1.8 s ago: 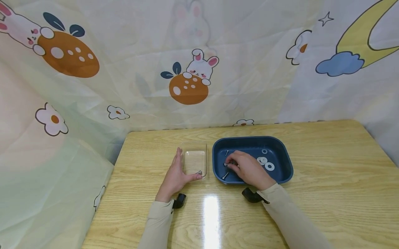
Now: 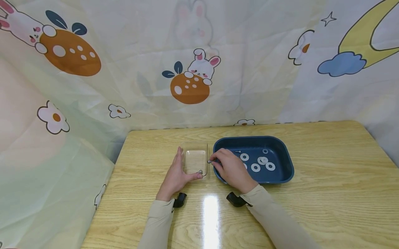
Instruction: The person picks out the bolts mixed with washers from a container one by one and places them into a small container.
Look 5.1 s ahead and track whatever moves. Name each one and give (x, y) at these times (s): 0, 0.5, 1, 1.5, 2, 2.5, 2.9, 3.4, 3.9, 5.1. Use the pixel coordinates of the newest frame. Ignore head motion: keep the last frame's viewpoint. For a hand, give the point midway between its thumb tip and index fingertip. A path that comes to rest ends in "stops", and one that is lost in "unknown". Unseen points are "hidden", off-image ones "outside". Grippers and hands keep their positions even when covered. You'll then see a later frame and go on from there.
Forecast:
short silver bolt: (211, 161) (205, 163) (203, 164) (203, 166) (199, 170) stops
right hand: (212, 163) (207, 164) (205, 166) (204, 167) (204, 167) (214, 162) (219, 160) (220, 164) (222, 169) (226, 176)

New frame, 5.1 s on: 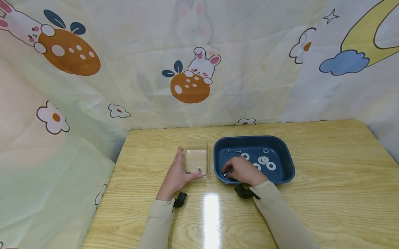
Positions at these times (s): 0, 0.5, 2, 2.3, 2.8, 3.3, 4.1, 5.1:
thick silver bolt: (227, 174) (226, 173) (222, 162) (221, 161) (219, 161) (213, 161) (207, 163) (200, 165)
right hand: (226, 176) (227, 174) (222, 162) (221, 161) (219, 161) (214, 162) (207, 164) (201, 167)

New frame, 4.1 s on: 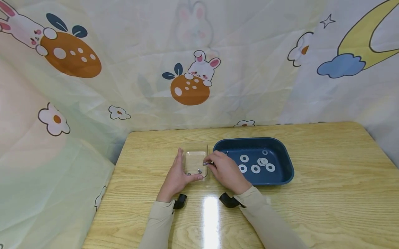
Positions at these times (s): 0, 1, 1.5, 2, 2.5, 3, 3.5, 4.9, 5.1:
thick silver bolt: (206, 164) (200, 166) (200, 168) (201, 169) stops
right hand: (207, 165) (201, 168) (200, 169) (201, 169) (207, 166) (216, 163) (224, 162) (236, 166) (237, 168)

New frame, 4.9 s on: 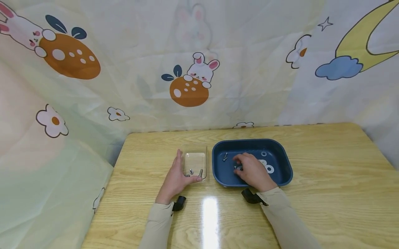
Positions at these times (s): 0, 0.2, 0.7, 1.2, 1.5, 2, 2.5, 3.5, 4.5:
slim silver bolt: (236, 168) (236, 168) (235, 169) (235, 168) (235, 168) (235, 165) (234, 162) (227, 159) (211, 163)
right hand: (235, 167) (236, 169) (238, 171) (239, 170) (240, 170) (239, 168) (238, 164) (231, 162) (214, 166)

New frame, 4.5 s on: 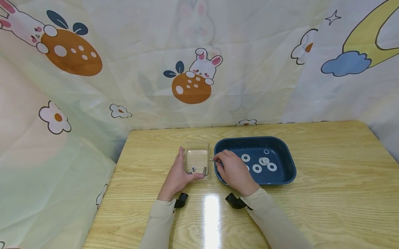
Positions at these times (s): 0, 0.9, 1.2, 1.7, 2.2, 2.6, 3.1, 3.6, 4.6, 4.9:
slim silver bolt: (213, 160) (202, 163) (199, 165) (199, 167) (201, 170) (196, 168) stops
right hand: (216, 163) (205, 165) (202, 166) (203, 168) (202, 170) (203, 169) (210, 164) (215, 160) (223, 157) (224, 158)

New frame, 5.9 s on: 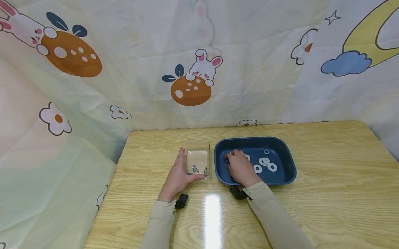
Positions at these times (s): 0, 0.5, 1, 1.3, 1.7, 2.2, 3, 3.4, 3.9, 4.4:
small silver bolt: (227, 159) hidden hidden hidden hidden hidden (213, 160) (207, 161) (203, 163) (197, 168)
right hand: (227, 163) (229, 165) (227, 163) (226, 161) (224, 159) (219, 159) (212, 161) (207, 163) (204, 165) (204, 168)

